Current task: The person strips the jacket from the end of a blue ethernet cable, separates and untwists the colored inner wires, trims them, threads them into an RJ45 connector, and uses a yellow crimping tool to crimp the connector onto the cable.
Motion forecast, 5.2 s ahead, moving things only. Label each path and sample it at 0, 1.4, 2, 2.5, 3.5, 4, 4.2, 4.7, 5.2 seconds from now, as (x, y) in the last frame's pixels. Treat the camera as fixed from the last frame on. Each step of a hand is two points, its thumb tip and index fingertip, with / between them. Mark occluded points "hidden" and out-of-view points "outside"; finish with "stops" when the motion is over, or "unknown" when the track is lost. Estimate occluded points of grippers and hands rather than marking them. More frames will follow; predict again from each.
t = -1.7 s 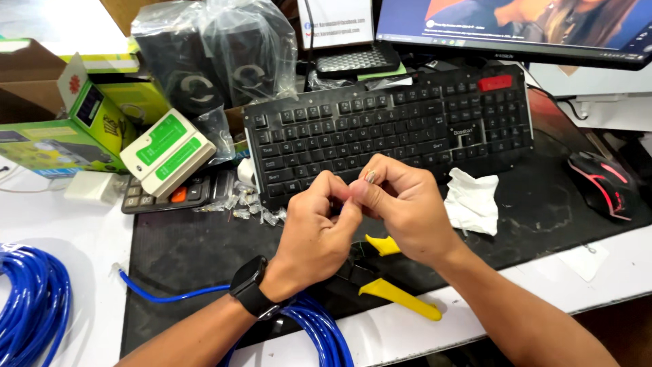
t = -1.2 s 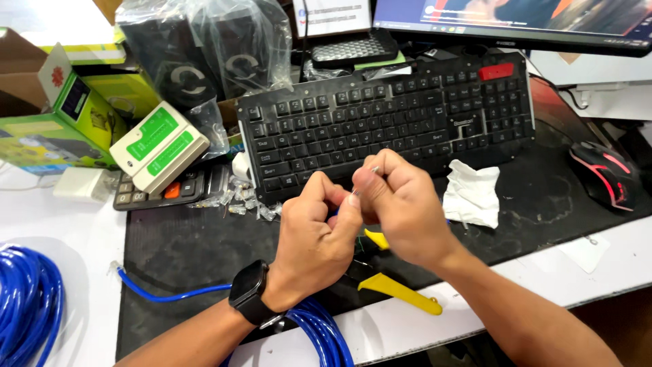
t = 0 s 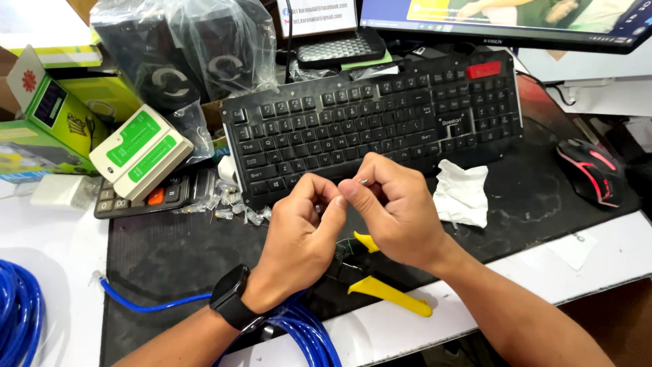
blue ethernet cable: (293, 320) (293, 302) (290, 284) (287, 308) (278, 310) (277, 307) stops
left hand: (345, 200)/(336, 206) (333, 186)/(325, 196) (342, 189)/(330, 195) (339, 194)/(336, 201) (331, 195)/(326, 200) stops
right hand: (345, 186)/(361, 198) (333, 178)/(342, 185) (343, 164)/(353, 175) (346, 178)/(350, 188) (347, 187)/(338, 192) stops

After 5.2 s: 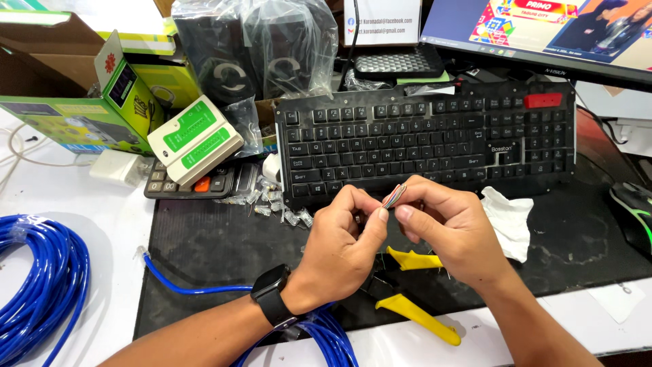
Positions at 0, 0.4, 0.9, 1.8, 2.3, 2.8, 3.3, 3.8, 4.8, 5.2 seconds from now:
blue ethernet cable: (316, 323) (315, 329) (307, 334) (309, 331) stops
yellow-handled crimping tool: (393, 282) (393, 282) (421, 254) (416, 172) (403, 183) (401, 186) (401, 186) (405, 189) (407, 190) (401, 192)
left hand: (384, 214)/(378, 218) (387, 213)/(380, 217) (380, 218)/(373, 222) (393, 222)/(385, 225) stops
right hand: (400, 214)/(389, 209) (412, 344)/(414, 246) (426, 294)/(428, 230) (433, 224)/(403, 193) (417, 242)/(394, 211) (414, 243)/(391, 210) (411, 243)/(392, 191) (415, 240)/(399, 191) (414, 244)/(401, 213) (408, 246)/(399, 224)

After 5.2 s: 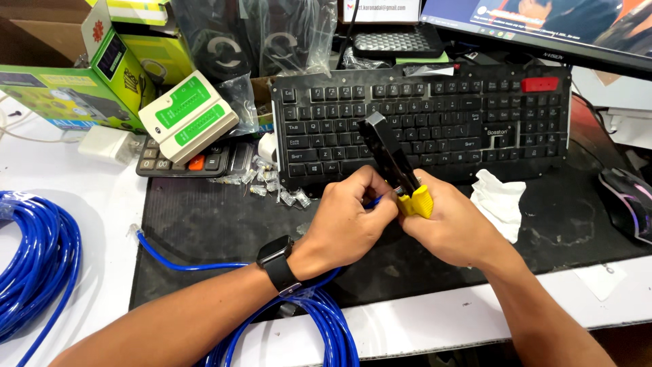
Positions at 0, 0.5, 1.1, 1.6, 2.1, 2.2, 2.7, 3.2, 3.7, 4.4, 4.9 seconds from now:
left hand: (390, 199)/(386, 197) (389, 196)/(385, 197) (390, 195)/(387, 197) (390, 196)/(386, 198) (386, 190)/(388, 200) (383, 187)/(387, 199) (391, 198)/(391, 201) stops

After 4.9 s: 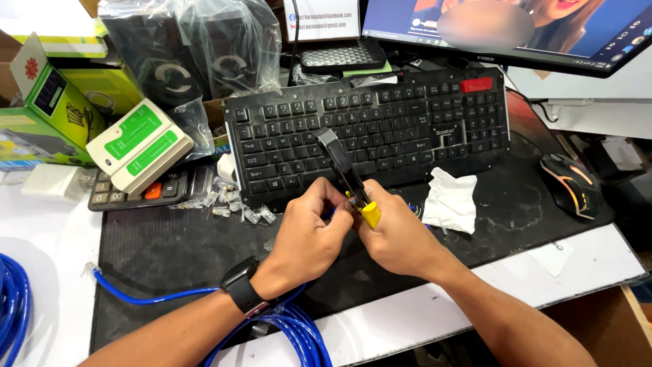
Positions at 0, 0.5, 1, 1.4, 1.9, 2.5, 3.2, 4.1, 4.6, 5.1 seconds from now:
blue ethernet cable: (282, 318) (282, 317) (276, 322) (259, 328) (255, 338) (257, 337) (259, 339) (258, 338) (265, 336) (271, 337)
yellow-handled crimping tool: (350, 181) (387, 183) (388, 213) (372, 257) stops
clear RJ45 connector: hidden hidden hidden hidden hidden (249, 217) hidden (311, 155) (347, 180) (352, 171)
left hand: (347, 206)/(340, 210) (344, 203)/(337, 209) (329, 213)/(322, 216) (319, 211)/(315, 216) (312, 221)/(307, 223) (316, 224)/(312, 225) (319, 225)/(313, 229) (319, 223)/(313, 227) (321, 221)/(315, 225) (323, 220)/(318, 224)
right hand: (356, 218)/(354, 206) (401, 226)/(369, 183) (404, 255)/(381, 190) (357, 243)/(345, 208) (270, 222)/(227, 218) (262, 227)/(253, 217) (273, 230)/(259, 225) (322, 154)/(311, 151) (352, 178)/(342, 172) (365, 176)/(346, 161)

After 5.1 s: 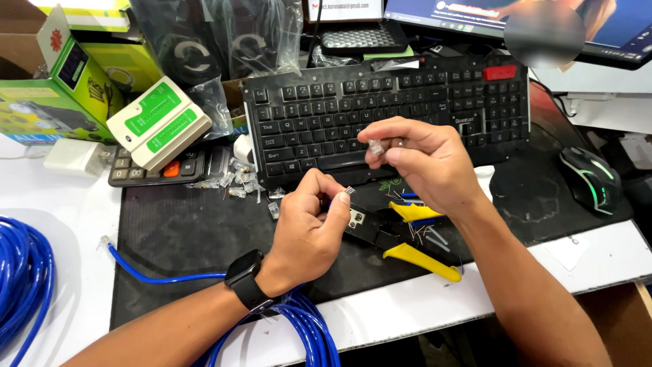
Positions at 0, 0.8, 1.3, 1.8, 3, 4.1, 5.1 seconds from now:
clear RJ45 connector: (378, 148) (382, 160) (375, 168) (369, 175) (361, 181) (365, 192) (355, 195)
left hand: (346, 196)/(341, 201) (349, 194)/(341, 199) (347, 193)/(341, 197) (348, 193)/(342, 197) (350, 194)/(345, 198) (355, 202)/(345, 180) (345, 191)/(355, 184)
right hand: (391, 154)/(373, 138) (387, 165)/(376, 148) (381, 173)/(372, 160) (378, 179)/(369, 166) (375, 181)/(366, 169) (380, 194)/(370, 182) (367, 200)/(357, 189)

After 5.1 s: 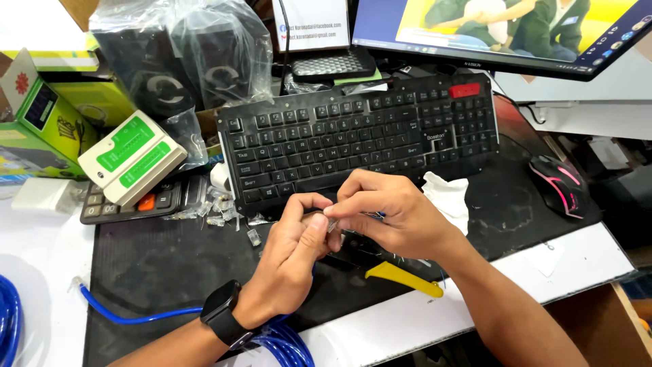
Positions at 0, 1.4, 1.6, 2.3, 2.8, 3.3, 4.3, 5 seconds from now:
blue ethernet cable: (273, 339) (278, 341) (280, 339) (353, 313) (355, 306) stops
clear RJ45 connector: (331, 221) (297, 198) (297, 193) (310, 201) (299, 220) (298, 235) (296, 226) hidden
left hand: (320, 217)/(332, 209) (298, 205)/(299, 205) (293, 197)/(302, 198) (305, 202)/(312, 183) (277, 244)/(292, 221) (292, 249)/(291, 244) (290, 238)/(294, 229) (290, 245)/(297, 234)
right hand: (342, 225)/(331, 215) (304, 251)/(311, 234) (307, 244)/(312, 232) (334, 218)/(325, 221) (324, 229)/(318, 217) (323, 243)/(321, 238) (310, 233)/(314, 234) (313, 233)/(311, 233)

